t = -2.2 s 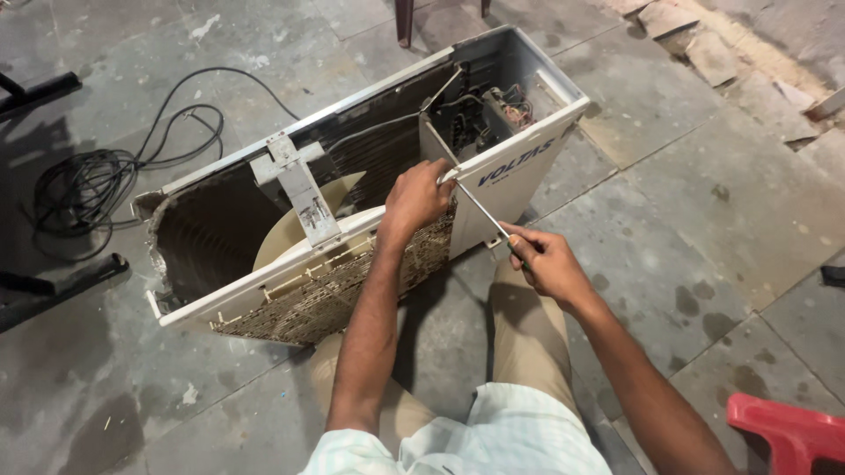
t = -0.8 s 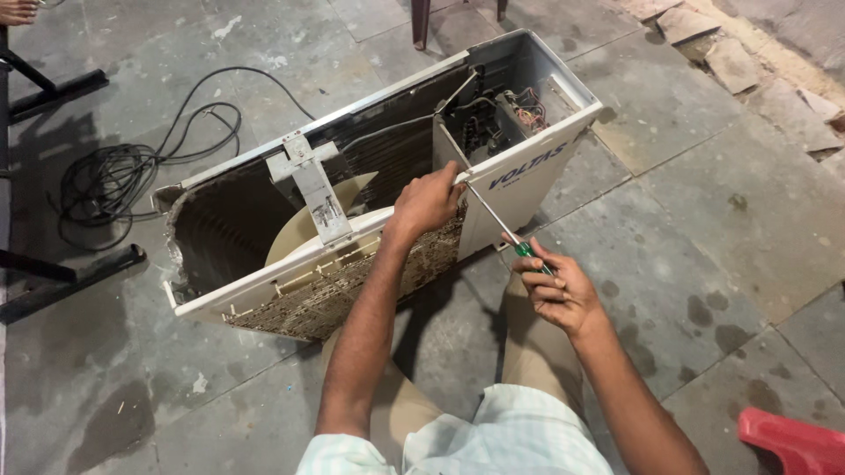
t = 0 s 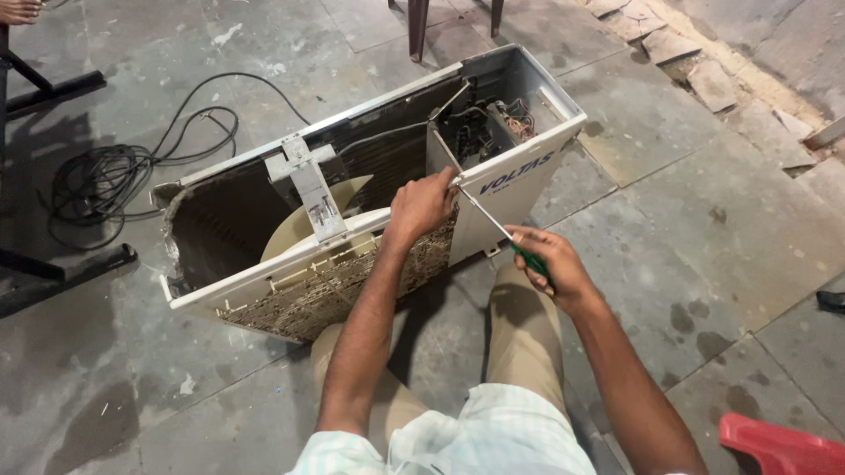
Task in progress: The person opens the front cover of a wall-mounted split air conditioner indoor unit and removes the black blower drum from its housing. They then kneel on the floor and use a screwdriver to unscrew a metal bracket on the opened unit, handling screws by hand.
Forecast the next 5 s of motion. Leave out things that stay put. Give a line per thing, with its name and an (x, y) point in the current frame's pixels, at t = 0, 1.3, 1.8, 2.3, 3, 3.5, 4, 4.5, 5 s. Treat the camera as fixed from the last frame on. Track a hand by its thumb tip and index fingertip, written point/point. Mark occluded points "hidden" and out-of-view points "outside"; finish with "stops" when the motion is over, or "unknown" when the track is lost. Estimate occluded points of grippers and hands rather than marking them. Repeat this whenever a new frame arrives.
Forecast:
right hand: (521, 238)/(503, 231) (522, 244)/(492, 238) (513, 253)/(491, 236) (525, 242)/(502, 239) (500, 259)/(499, 236) (513, 243)/(490, 240) (496, 253)/(492, 237) (517, 246)/(496, 239) (509, 252)/(489, 236)

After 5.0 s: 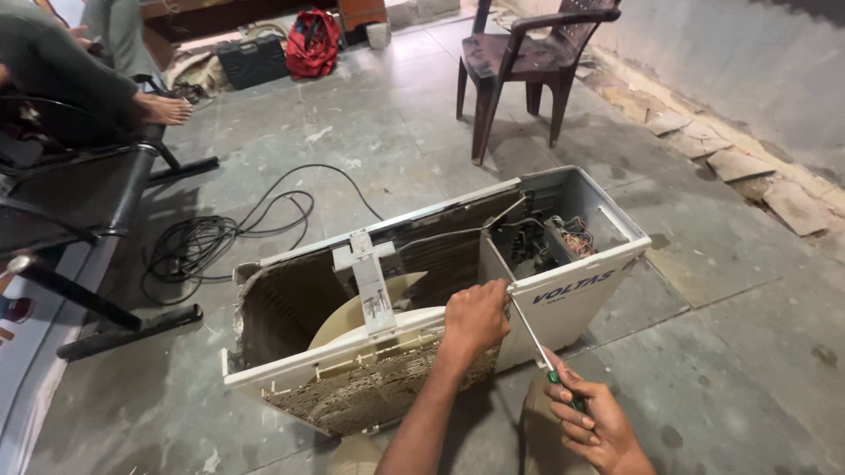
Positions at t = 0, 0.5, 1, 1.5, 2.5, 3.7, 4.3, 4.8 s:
right hand: (565, 374)/(544, 351) (537, 374)/(539, 345) (565, 366)/(542, 352) (563, 373)/(541, 352) (570, 363)/(541, 355) (572, 363)/(540, 352) (552, 380)/(546, 355) (575, 369)/(546, 351)

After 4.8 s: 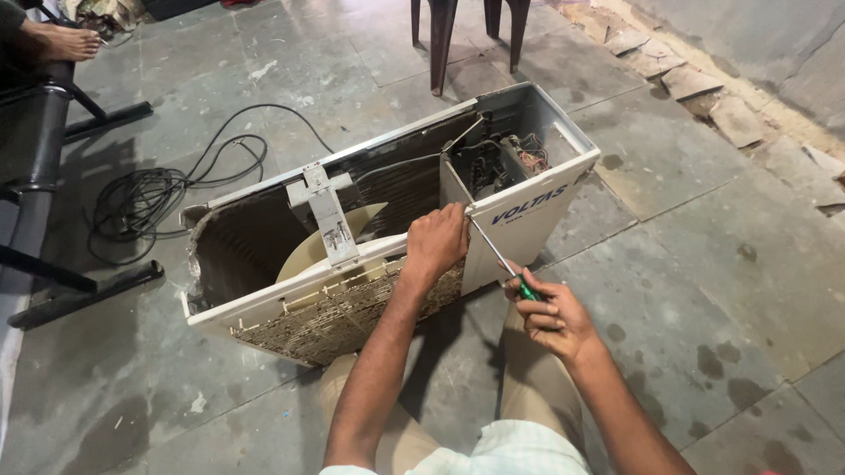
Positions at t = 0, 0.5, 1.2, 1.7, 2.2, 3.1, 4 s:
left hand: (467, 221)/(457, 218) (467, 222)/(458, 216) (474, 232)/(476, 219) (468, 230)/(476, 217) (467, 224)/(473, 215) (467, 228)/(466, 217) (468, 223)/(465, 206)
right hand: (529, 274)/(503, 262) (514, 282)/(513, 258) (518, 280)/(515, 258) (517, 284)/(510, 269) (517, 286)/(501, 279) (520, 290)/(517, 275) (521, 288)/(514, 271)

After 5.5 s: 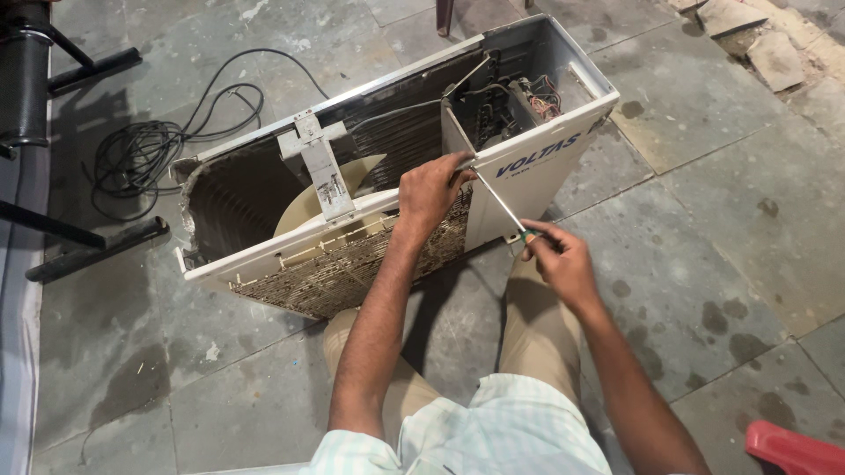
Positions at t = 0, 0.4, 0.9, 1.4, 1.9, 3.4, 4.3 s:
green-handled screwdriver: (515, 220) (528, 206) (529, 203) (544, 194) (547, 181) (537, 218) hidden
left hand: (477, 177)/(468, 156) (468, 176)/(472, 160) (467, 184)/(480, 161) (471, 184)/(475, 162) (470, 177)/(469, 162) (473, 174)/(467, 165) (366, 437)/(368, 419)
right hand: (534, 238)/(522, 225) (536, 230)/(537, 211) (540, 223)/(549, 198) (560, 209)/(582, 183) (584, 188)/(601, 184) (573, 235)/(582, 224) (340, 452)/(375, 430)

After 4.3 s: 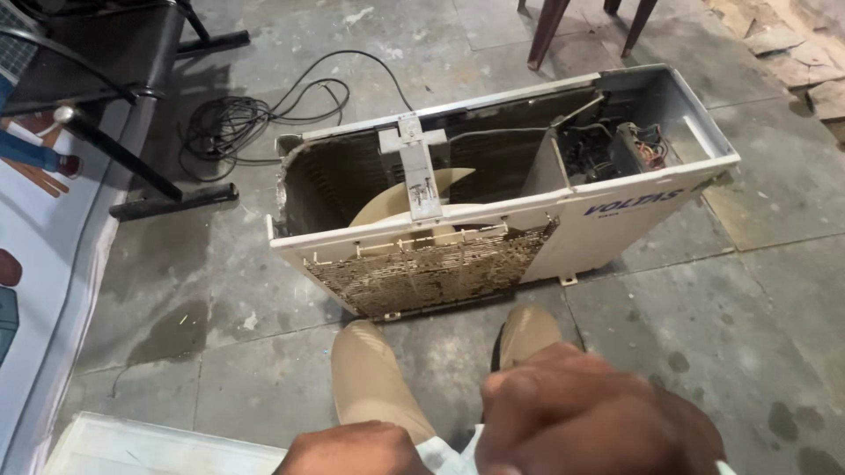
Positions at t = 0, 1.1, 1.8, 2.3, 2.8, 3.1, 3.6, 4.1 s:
green-handled screwdriver: hidden (449, 288) (443, 284) (439, 292) (445, 301) (465, 295) (480, 295) (480, 299)
left hand: (427, 450)/(430, 431) (443, 242)/(415, 202) (439, 242)/(417, 207) (439, 237)/(428, 208) (440, 235)/(430, 211) (446, 233)/(435, 211) (451, 238)/(456, 210) (453, 241)/(457, 212)
right hand: (496, 460)/(522, 446) (443, 366)/(455, 335) (439, 365)/(449, 333) (426, 371)/(426, 357) (462, 330)/(459, 305) (481, 304)/(456, 294) (478, 315)/(478, 297) (494, 314)/(480, 300)

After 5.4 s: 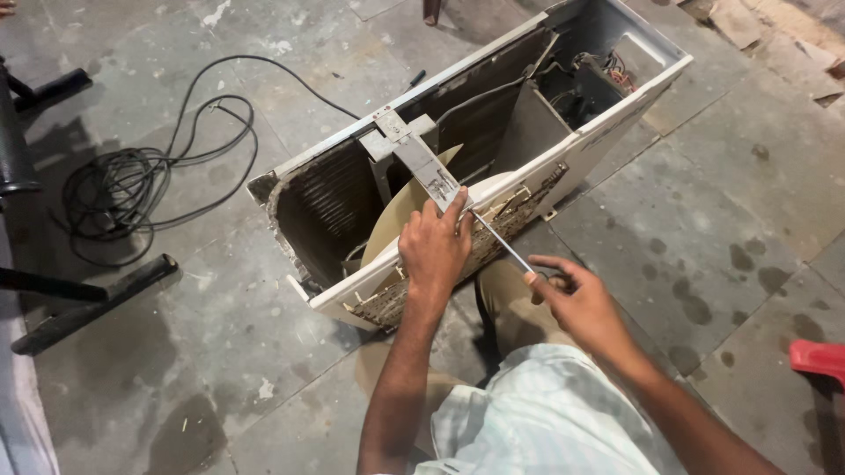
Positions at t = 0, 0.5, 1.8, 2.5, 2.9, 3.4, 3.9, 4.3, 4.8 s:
green-handled screwdriver: (523, 263) (512, 257) (526, 305) (533, 334) (519, 305) (506, 282) (496, 251) (486, 258) (493, 252)
left hand: (469, 219)/(463, 192) (463, 212)/(459, 186) (469, 228)/(464, 199) (469, 233)/(464, 198) (467, 228)/(462, 199) (459, 225)/(456, 200) (451, 213)/(448, 189) (455, 203)/(446, 183) (452, 199)/(442, 178)
right hand: (539, 279)/(535, 269) (515, 271)/(504, 256) (548, 316)/(516, 305) (552, 344)/(524, 336) (535, 308)/(511, 300) (527, 289)/(508, 289) (504, 262)/(500, 252) (498, 262)/(481, 251) (500, 250)/(473, 245)

